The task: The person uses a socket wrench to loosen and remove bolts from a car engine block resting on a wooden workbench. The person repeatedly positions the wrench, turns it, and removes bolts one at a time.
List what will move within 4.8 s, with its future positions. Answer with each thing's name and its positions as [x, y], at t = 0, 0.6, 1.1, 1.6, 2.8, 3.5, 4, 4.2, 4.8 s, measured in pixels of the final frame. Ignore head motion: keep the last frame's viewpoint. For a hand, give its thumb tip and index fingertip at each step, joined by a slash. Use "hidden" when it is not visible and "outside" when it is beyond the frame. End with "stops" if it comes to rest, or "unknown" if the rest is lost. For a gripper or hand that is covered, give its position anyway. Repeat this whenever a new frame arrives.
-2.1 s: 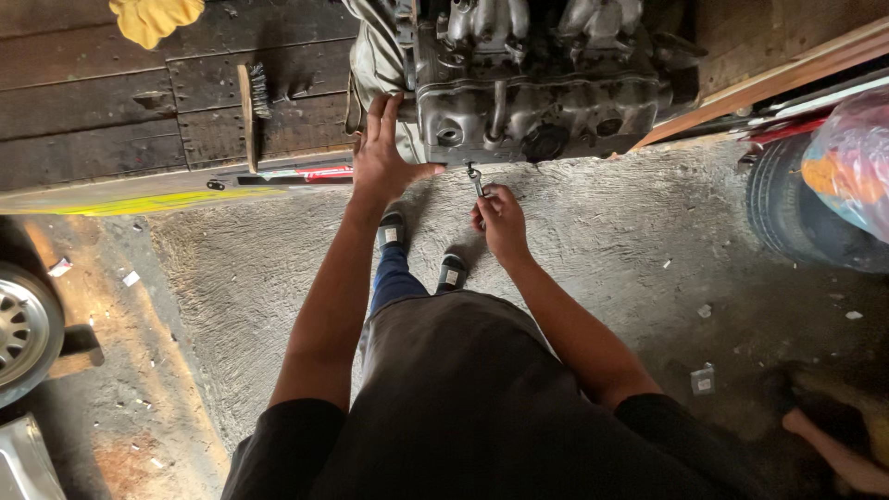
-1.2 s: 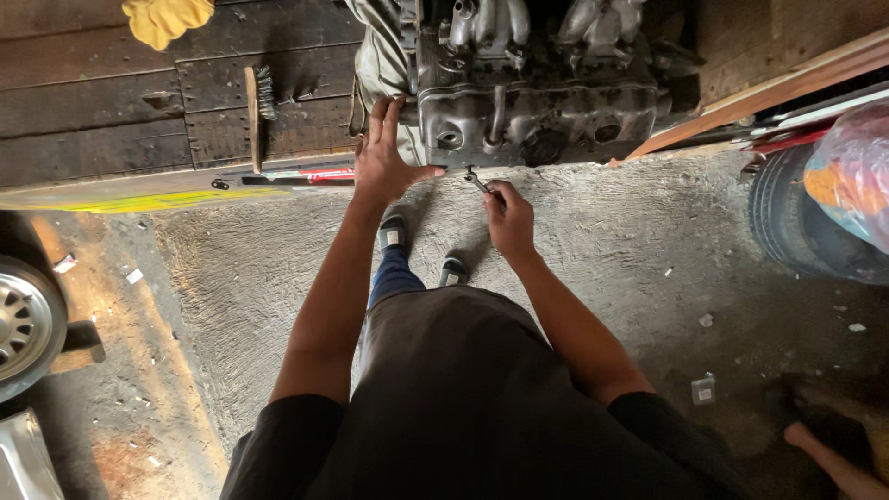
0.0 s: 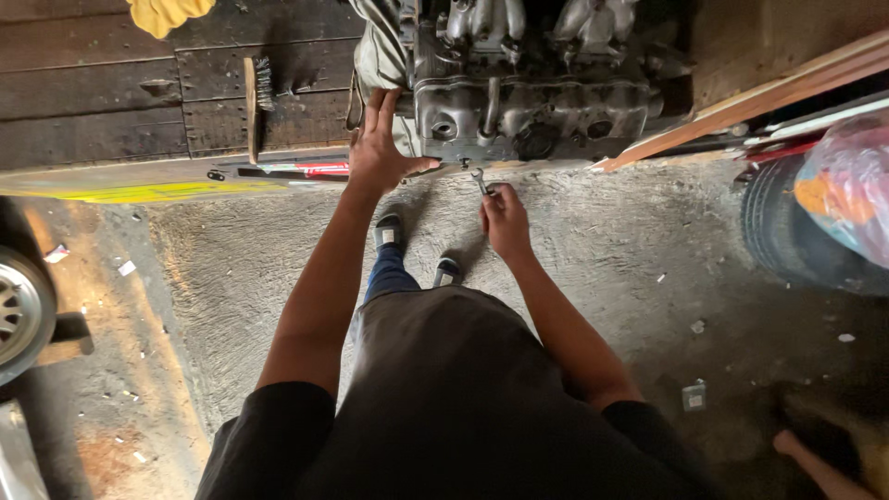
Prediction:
small steel wrench: [485, 192] [476, 186] [484, 178] [489, 164] [472, 196] [466, 194] [474, 196] stops
right hand: [485, 196]/[485, 197] [475, 192]/[474, 188] [483, 182]/[484, 172] [497, 179]/[487, 168] [474, 199]/[472, 191] [466, 196]/[462, 188] [474, 201]/[473, 190] stops

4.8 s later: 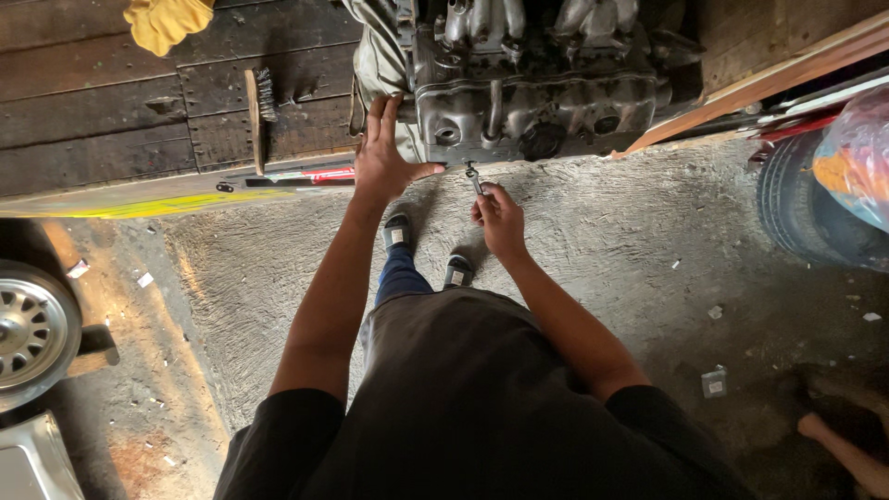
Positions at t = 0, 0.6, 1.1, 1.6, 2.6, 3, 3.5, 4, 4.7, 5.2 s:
small steel wrench: [481, 192] [493, 174] [509, 172] [482, 197] [484, 187] [495, 169] [511, 208] [483, 196] [479, 189] [493, 177]
right hand: [480, 198]/[478, 190] [501, 181]/[500, 174] [512, 179]/[509, 171] [484, 202]/[485, 196] [484, 191]/[484, 187] [512, 184]/[506, 167] [512, 209]/[509, 209] [484, 200]/[482, 195] [478, 190]/[475, 190] [501, 184]/[501, 174]

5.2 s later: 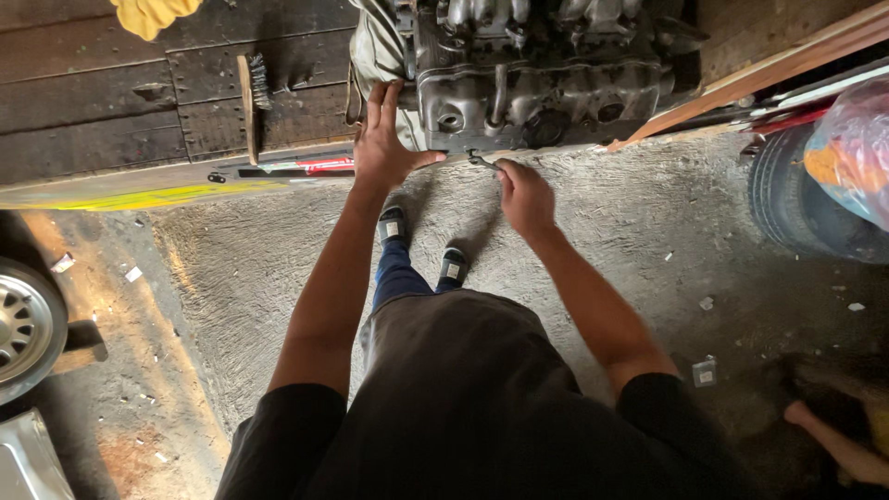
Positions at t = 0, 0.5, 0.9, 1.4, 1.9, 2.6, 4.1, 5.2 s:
small steel wrench: [492, 167] [506, 173] [474, 194] [468, 190] [474, 190] [493, 188] [496, 153] [475, 190]
right hand: [500, 173]/[500, 163] [509, 178]/[509, 173] [478, 196]/[473, 195] [469, 189]/[465, 188] [470, 191]/[469, 189] [491, 190]/[488, 185] [506, 164]/[495, 160] [477, 189]/[478, 183]

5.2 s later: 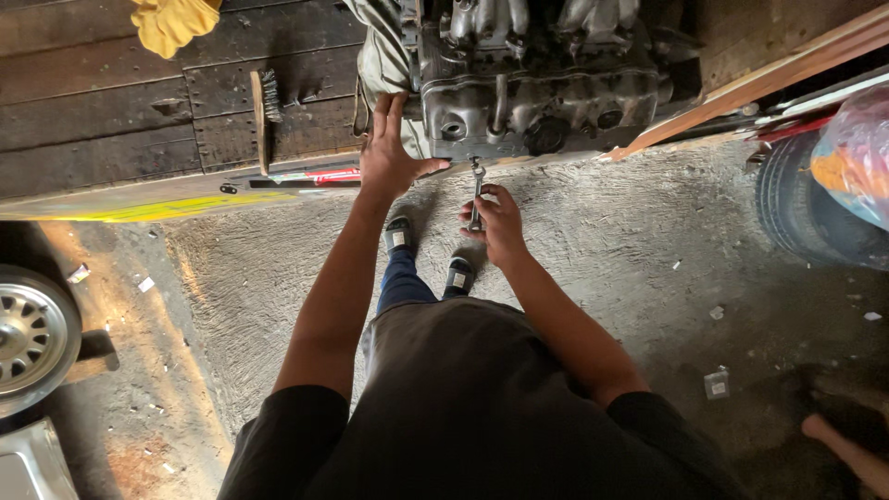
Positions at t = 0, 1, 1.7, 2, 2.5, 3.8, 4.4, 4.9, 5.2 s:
small steel wrench: [476, 199] [469, 198] [470, 197] [470, 197] [486, 184] [476, 197] [504, 178] [496, 171] [495, 175]
right hand: [478, 198]/[479, 192] [471, 199]/[473, 191] [470, 198]/[473, 190] [469, 199]/[471, 192] [487, 185]/[487, 178] [477, 199]/[477, 192] [504, 183]/[506, 174] [476, 167]/[471, 177] [476, 171]/[473, 182]

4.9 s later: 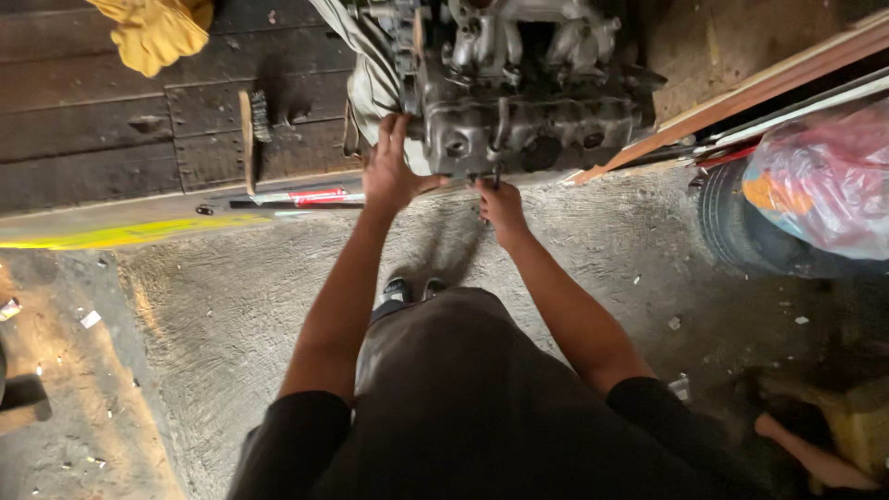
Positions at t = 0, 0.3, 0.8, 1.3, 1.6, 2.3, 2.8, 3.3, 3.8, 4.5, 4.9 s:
small steel wrench: [496, 183] [495, 188] [507, 196] [500, 196] [503, 196] [498, 198] [507, 194] [497, 188] [494, 194] [491, 189] [515, 219]
long dark engine bolt: [474, 178] [472, 185] [479, 181] [476, 187] [479, 183] [481, 183] [480, 181] [477, 175] [477, 175] [476, 174] [501, 196]
left hand: [446, 187]/[403, 114] [450, 189]/[407, 118] [455, 187]/[411, 117] [452, 188]/[410, 117] [449, 193]/[409, 119] [451, 195]/[409, 122] [456, 189]/[410, 120] [458, 188]/[413, 112] [465, 187]/[424, 107] [470, 183]/[426, 108] [471, 179]/[425, 108]
right hand: [478, 180]/[473, 190] [478, 183]/[475, 194] [488, 182]/[491, 203] [472, 192]/[485, 194] [481, 192]/[484, 197] [471, 195]/[483, 204] [476, 191]/[486, 199] [484, 186]/[477, 200] [476, 189]/[483, 207] [482, 184]/[482, 195] [510, 223]/[510, 233]

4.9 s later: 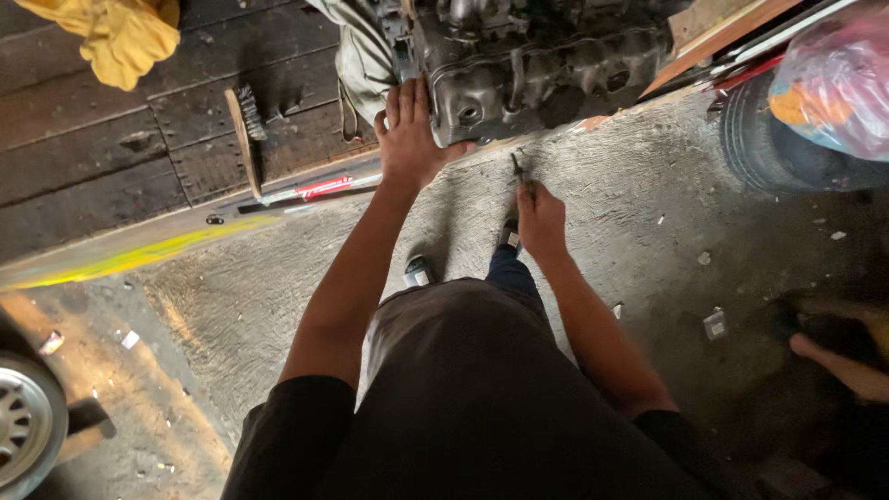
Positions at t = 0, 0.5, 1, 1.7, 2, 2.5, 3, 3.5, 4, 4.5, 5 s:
small steel wrench: [526, 185] [531, 167] [491, 159] [382, 147] [366, 105] [362, 91] [370, 99] [460, 151] [609, 93] [635, 90] [655, 79]
long dark engine bolt: [517, 165] [523, 146] [464, 132] [290, 128] [216, 75] stops
left hand: [476, 149]/[417, 78] [475, 151]/[421, 74] [436, 146]/[424, 119] [354, 159]/[342, 142] [320, 123]/[305, 108] [317, 131]/[291, 100] [325, 139]/[292, 112] [369, 190]/[357, 180] [483, 192]/[474, 202] [597, 98]/[586, 72] [614, 90]/[602, 28]
right hand: [522, 190]/[523, 200] [527, 170]/[523, 183] [487, 165]/[483, 176] [372, 153]/[386, 166] [360, 112]/[366, 110] [355, 95]/[354, 84] [361, 98]/[365, 102] [462, 155]/[458, 155] [613, 103]/[600, 106] [640, 97]/[631, 83] [662, 86]/[655, 72]

